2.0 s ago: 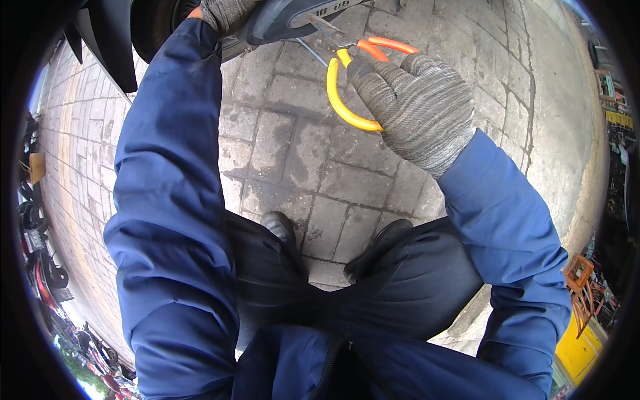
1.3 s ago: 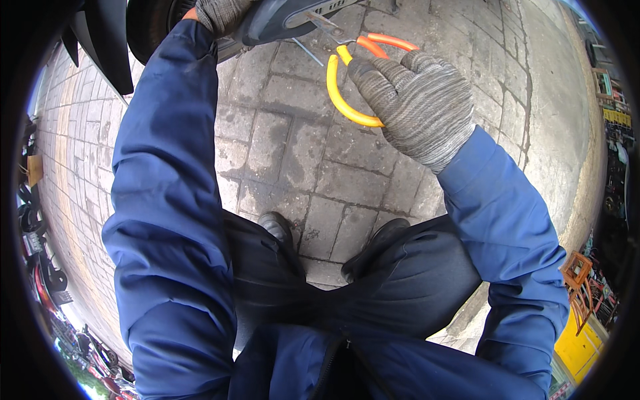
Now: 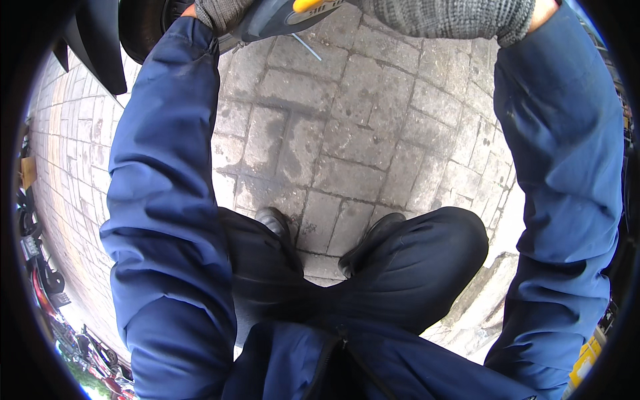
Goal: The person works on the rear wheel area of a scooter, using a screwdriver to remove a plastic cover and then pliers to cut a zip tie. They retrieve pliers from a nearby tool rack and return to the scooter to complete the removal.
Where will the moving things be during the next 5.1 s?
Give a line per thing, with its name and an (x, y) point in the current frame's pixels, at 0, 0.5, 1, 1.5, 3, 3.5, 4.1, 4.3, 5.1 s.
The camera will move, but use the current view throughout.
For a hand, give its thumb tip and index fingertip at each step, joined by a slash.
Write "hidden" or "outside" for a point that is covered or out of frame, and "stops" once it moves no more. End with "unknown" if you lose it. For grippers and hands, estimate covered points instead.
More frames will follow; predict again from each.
scissors with yellow and orange handles: (312, 4) outside hidden hidden (412, 37) (409, 38) (408, 17) outside (414, 57)
left hand: outside outside outside (322, 13)/outside outside outside outside outside outside
right hand: (362, 13)/outside outside (433, 30)/(426, 9) (361, 1)/outside (423, 63)/(418, 42) (427, 80)/(414, 65) (445, 39)/(425, 21) (466, 8)/outside (434, 58)/(424, 52)

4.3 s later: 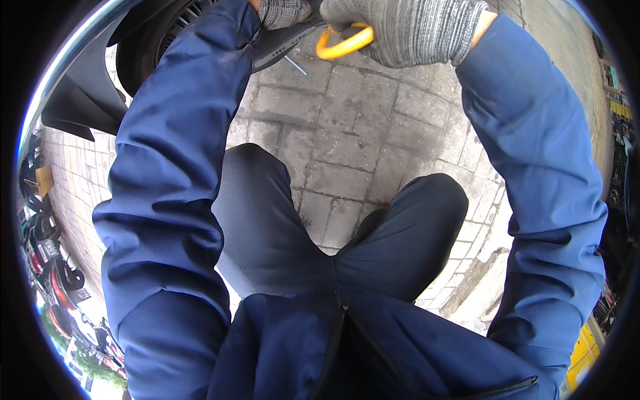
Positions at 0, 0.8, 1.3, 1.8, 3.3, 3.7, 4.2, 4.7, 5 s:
scissors with yellow and orange handles: (340, 38) (362, 86) (360, 79) (351, 83) (372, 66) (400, 119) (423, 126) (438, 129) (442, 130)
oblong silver emblem cover plate: (280, 49) (280, 49) (280, 49) (280, 49) (315, 79) (332, 78) stops
left hand: (304, 13)/(305, 11) (296, 9)/(302, 7) (296, 12)/(302, 6) (298, 12)/(305, 5) (303, 16)/(312, 2) (295, 11)/outside (287, 7)/outside (270, 4)/outside (272, 4)/outside
right hand: (387, 44)/(365, 30) (381, 85)/(374, 78) (380, 78)/(370, 74) (375, 87)/(368, 81) (397, 39)/(386, 38) (413, 103)/(405, 101) (430, 114)/(425, 107) (446, 119)/(439, 110) (452, 119)/(443, 110)

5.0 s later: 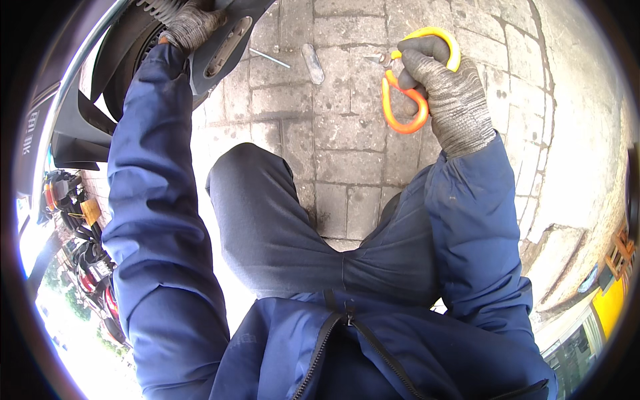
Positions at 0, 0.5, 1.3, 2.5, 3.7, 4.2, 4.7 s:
scissors with yellow and orange handles: (407, 74) (415, 63) (426, 66) (430, 65) (337, 125) stops
oblong silver emblem cover plate: (313, 64) (313, 64) (313, 64) (313, 62) (278, 92) (246, 99) (212, 115)
left hand: (220, 18)/(208, 5) (221, 10)/outside (278, 56)/(271, 50) (310, 51)/(300, 51) (277, 69)/(278, 69) (235, 73)/(247, 65) (226, 80)/(240, 71)
right hand: (405, 54)/(398, 49) (408, 52)/(403, 49) (422, 72)/(426, 67) (422, 64)/(429, 66) (277, 83)/(292, 83) (272, 42)/(272, 66) (257, 54)/(260, 55)

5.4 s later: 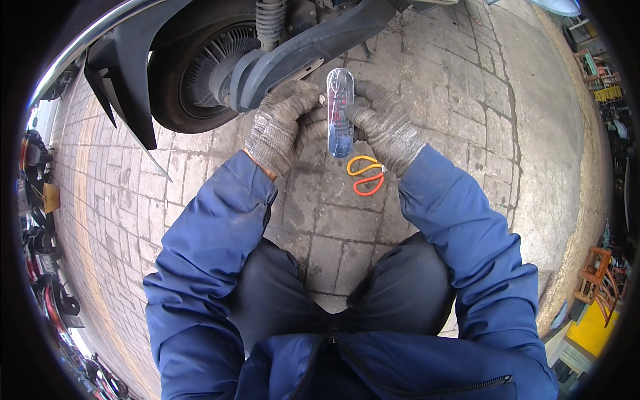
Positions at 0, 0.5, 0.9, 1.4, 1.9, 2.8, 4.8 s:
oblong silver emblem cover plate: (340, 113) (336, 115) (336, 121) (346, 121) (331, 130) (335, 127) (320, 144)
left hand: (309, 93)/(317, 91) (326, 103)/(328, 100) (334, 107)/(332, 100) (342, 123)/(338, 89) (338, 113)/(332, 95) (334, 105)/(335, 93) (336, 110)/(336, 102)
right hand: (344, 110)/(342, 87) (344, 106)/(353, 78) (336, 114)/(341, 104) (342, 106)/(347, 102) (346, 109)/(344, 103) (345, 116)/(350, 111) (347, 122)/(345, 107)

